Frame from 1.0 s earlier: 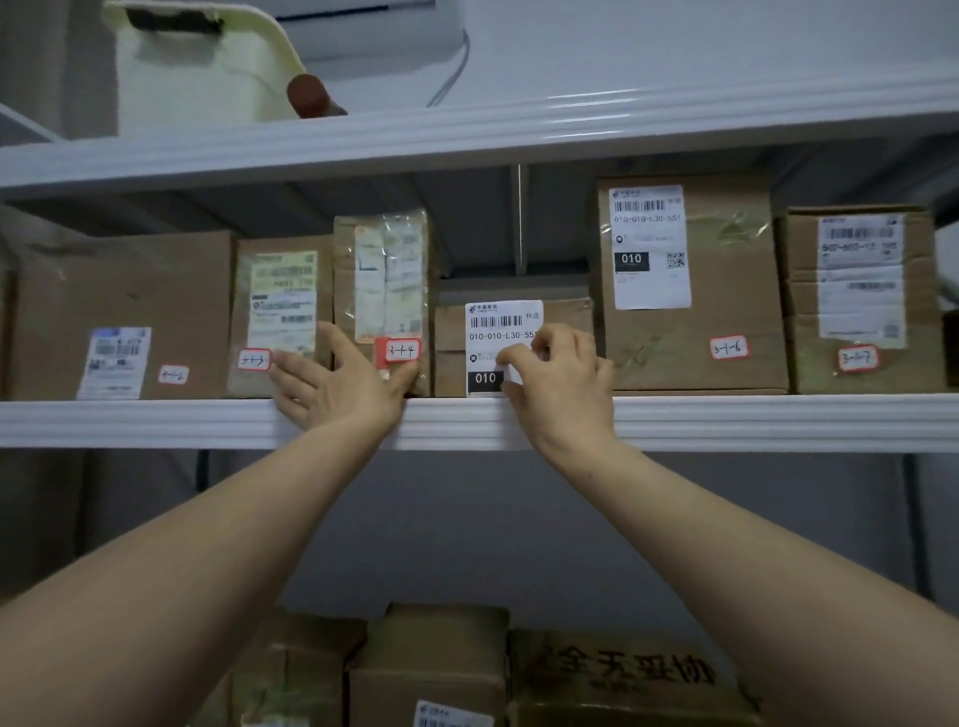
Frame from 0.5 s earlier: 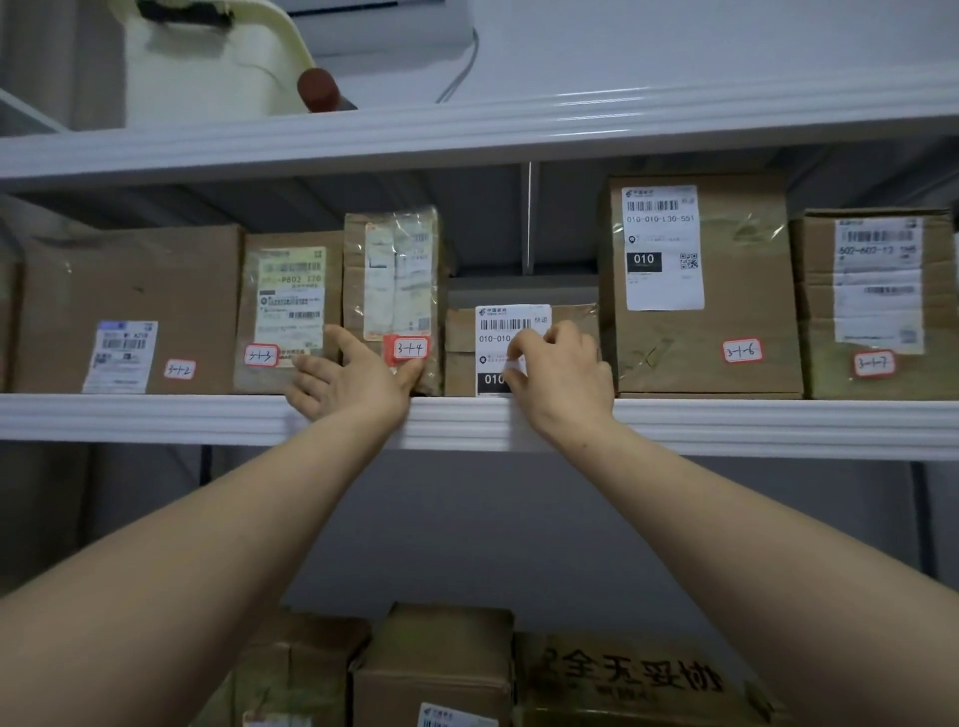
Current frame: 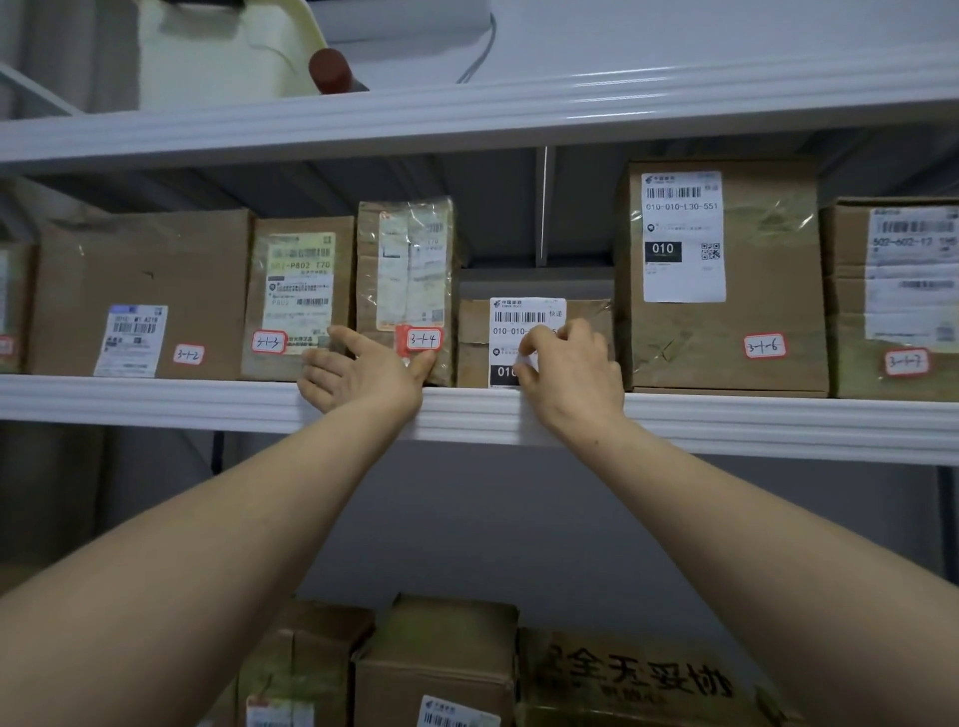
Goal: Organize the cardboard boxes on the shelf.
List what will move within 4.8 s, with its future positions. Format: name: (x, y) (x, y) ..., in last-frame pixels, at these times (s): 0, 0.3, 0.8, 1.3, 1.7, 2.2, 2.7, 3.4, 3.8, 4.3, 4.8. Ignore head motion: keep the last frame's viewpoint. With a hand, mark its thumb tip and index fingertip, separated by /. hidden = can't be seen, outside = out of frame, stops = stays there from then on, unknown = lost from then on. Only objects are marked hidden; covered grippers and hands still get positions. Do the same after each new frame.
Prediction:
left hand: (428, 349)/(325, 324) (387, 345)/(290, 322) (213, 343)/(131, 302) (238, 356)/(147, 315) (221, 358)/(149, 328) (223, 365)/(148, 329) (227, 363)/(157, 320) (253, 350)/(183, 317) (272, 355)/(181, 312) (259, 350)/(178, 311) outside
right hand: (522, 354)/(529, 345) (478, 345)/(476, 337) (300, 349)/(315, 319) (287, 344)/(378, 288) (284, 352)/(383, 294) (287, 353)/(388, 295) (249, 345)/(259, 343) (305, 341)/(323, 339) (383, 349)/(411, 336) (328, 334)/(348, 319) (52, 371)/(79, 358)

